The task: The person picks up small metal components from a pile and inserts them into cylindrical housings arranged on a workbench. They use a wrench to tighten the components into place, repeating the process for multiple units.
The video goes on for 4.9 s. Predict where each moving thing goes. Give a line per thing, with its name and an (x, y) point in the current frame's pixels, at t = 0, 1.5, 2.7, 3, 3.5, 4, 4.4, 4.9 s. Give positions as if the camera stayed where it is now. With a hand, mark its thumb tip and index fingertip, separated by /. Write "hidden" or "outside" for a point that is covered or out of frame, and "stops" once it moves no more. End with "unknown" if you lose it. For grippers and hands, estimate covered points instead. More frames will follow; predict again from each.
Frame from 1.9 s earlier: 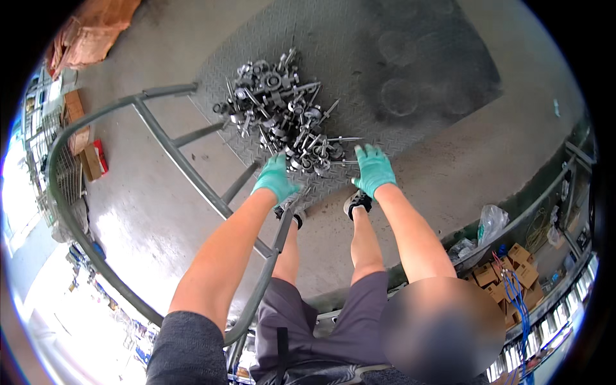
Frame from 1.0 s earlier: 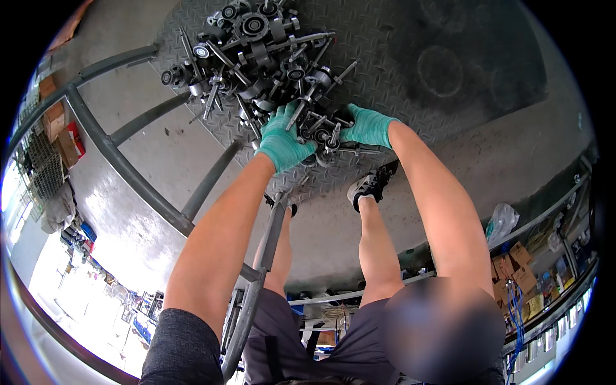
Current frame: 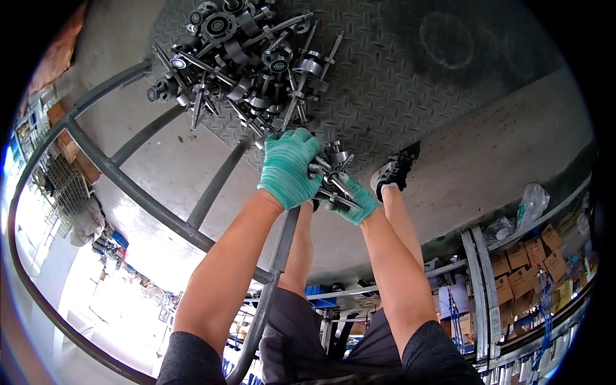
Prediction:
bunch of metal rotor shafts: (327, 173) hidden outside outside outside stops
right hand: (343, 168)/(321, 171) outside outside outside outside/(406, 383) outside outside outside

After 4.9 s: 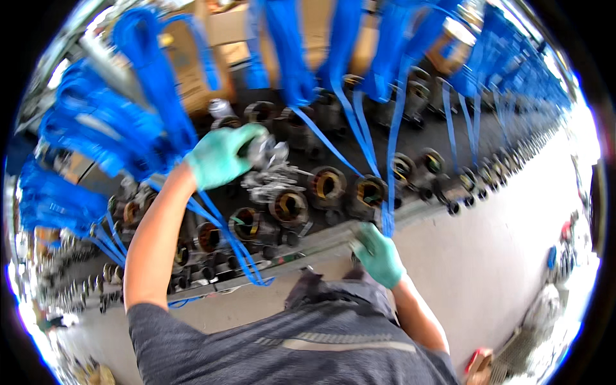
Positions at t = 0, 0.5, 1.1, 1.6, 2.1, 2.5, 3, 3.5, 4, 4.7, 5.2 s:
metal rotor with shaft: (265, 152) (423, 223) (474, 216) (476, 206) (473, 174) (463, 167) (465, 152) (433, 157) (424, 160) (423, 163) (413, 181)
dark cylindrical motor housing: (430, 163) (430, 163) (430, 163) (430, 163) (430, 163) (430, 163) (430, 163) (430, 163) (430, 163) (430, 163) (416, 180)
left hand: (255, 157)/(262, 134) (410, 238)/(424, 207) (424, 167)/(420, 158) (421, 171)/(421, 162) (421, 155)/(421, 153) (425, 159)/(425, 157) (422, 164)/(421, 161) (416, 175)/(418, 170) (415, 177)/(419, 172) (417, 175)/(420, 167) (407, 209)/(408, 204)
right hand: (351, 245)/(354, 231) (426, 230)/(433, 214) (471, 218)/(476, 213) (474, 210)/(479, 202) (471, 179)/(474, 169) (462, 167)/(463, 158) (466, 151)/(467, 145) (431, 154)/(431, 148) (421, 163)/(419, 158) (434, 159)/(429, 155) (415, 219)/(418, 215)

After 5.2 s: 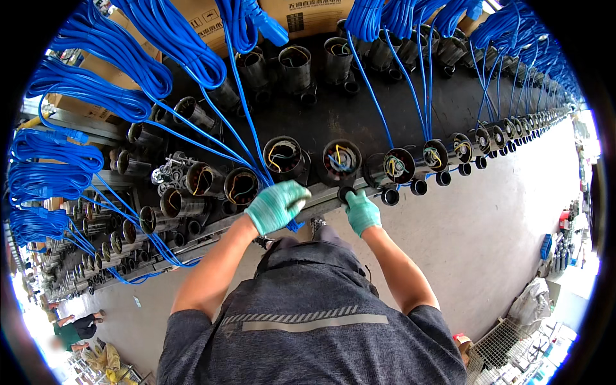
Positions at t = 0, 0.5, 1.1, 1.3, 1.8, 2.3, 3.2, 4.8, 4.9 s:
metal rotor with shaft: (340, 161) (357, 184) stops
metal rotor with shaft: hidden hidden hidden hidden hidden (149, 175) (380, 232) (307, 201) (306, 203)
dark cylindrical motor housing: (341, 161) (354, 185) stops
dark cylindrical motor housing: (285, 158) (285, 158) (309, 204) (300, 207) stops
left hand: (303, 203)/(306, 196) (305, 203)/(303, 192) (322, 238)/(328, 227) (287, 247)/(292, 233) (171, 174)/(169, 171) (139, 161)/(144, 164) (290, 233)/(293, 190) (322, 176)/(327, 168) (320, 176)/(326, 165)
right hand: (345, 206)/(350, 200) (355, 225)/(360, 217) (329, 233)/(328, 216) (338, 238)/(339, 227) (286, 247)/(282, 238) (264, 261)/(263, 249) (396, 238)/(405, 225) (308, 208)/(308, 195) (309, 207)/(307, 192)

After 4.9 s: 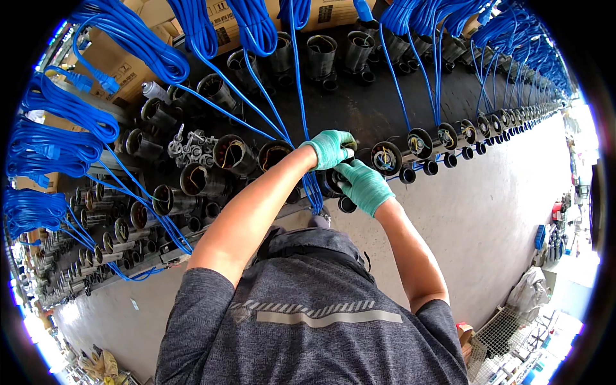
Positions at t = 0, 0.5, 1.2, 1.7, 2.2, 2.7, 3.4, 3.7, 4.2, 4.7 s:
metal rotor with shaft: hidden hidden hidden hidden (192, 132) (140, 145) (382, 206) (380, 206) (347, 201) (306, 185)
dark cylindrical motor housing: (333, 182) (343, 176) stops
dark cylindrical motor housing: (274, 157) (274, 157) (291, 193) (292, 192) (292, 192) (292, 192) (294, 193) (299, 189) (296, 193) (298, 201)
left hand: (350, 154)/(354, 145) (310, 206)/(310, 194) (307, 233)/(302, 226) (270, 226)/(264, 212) (194, 131)/(190, 124) (128, 134)/(138, 136) (291, 206)/(291, 179) (300, 202)/(295, 194) (292, 214)/(294, 197) (302, 212)/(302, 196)
right hand: (340, 182)/(337, 169) (338, 198)/(344, 187) (336, 199)/(340, 183) (342, 193)/(346, 184) (304, 214)/(305, 208) (271, 228)/(271, 215) (401, 204)/(403, 193) (387, 208)/(394, 203) (349, 201)/(357, 190) (299, 184)/(307, 175)

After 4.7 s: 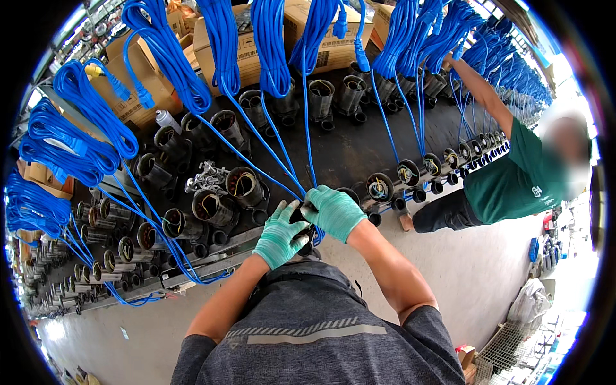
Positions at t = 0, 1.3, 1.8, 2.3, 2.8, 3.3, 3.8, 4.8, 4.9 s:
metal rotor with shaft: (310, 212) (297, 213) (298, 216) (300, 216) (331, 185) (371, 205) (369, 217) (366, 227) (361, 229)
left hand: (305, 239)/(305, 225) (294, 238)/(290, 221) (300, 241)/(304, 230) (297, 238)/(293, 214) (297, 239)/(294, 229) (296, 228)/(291, 223) (298, 202)/(297, 197) (304, 213)/(310, 213) (304, 216)/(310, 215)
right hand: (304, 212)/(311, 203) (292, 216)/(303, 208) (294, 215)/(302, 212) (302, 225)/(301, 207) (335, 192)/(338, 181) (376, 214)/(383, 200) (371, 229)/(380, 215) (369, 241)/(376, 226) (364, 243)/(371, 227)

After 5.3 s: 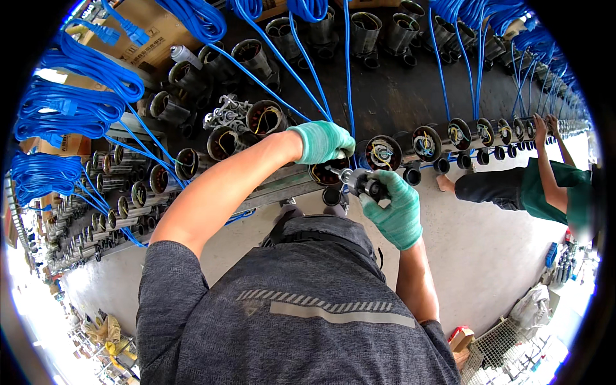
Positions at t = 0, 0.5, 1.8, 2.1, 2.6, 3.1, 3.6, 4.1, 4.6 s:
metal rotor with shaft: (361, 182) (339, 168) (330, 165) stops
metal rotor with shaft: hidden hidden hidden hidden hidden (233, 104) (181, 101) (299, 169) (357, 194)
dark cylindrical motor housing: (267, 119) (267, 119) (282, 130) (283, 180) (287, 182) stops
left hand: (340, 156)/(348, 154) (354, 154)/(361, 148) (298, 184)/(294, 177) (303, 218)/(299, 211) (299, 221)/(294, 211) (235, 110)/(236, 102) (167, 75)/(178, 85) (240, 141)/(268, 140) (287, 181)/(292, 154)
right hand: (362, 198)/(370, 176) (340, 179)/(342, 159) (330, 185)/(332, 178) (329, 187)/(330, 180) (329, 186)/(332, 179) (319, 194)/(323, 192) (284, 204)/(287, 198) (319, 183)/(333, 165) (368, 210)/(375, 197)

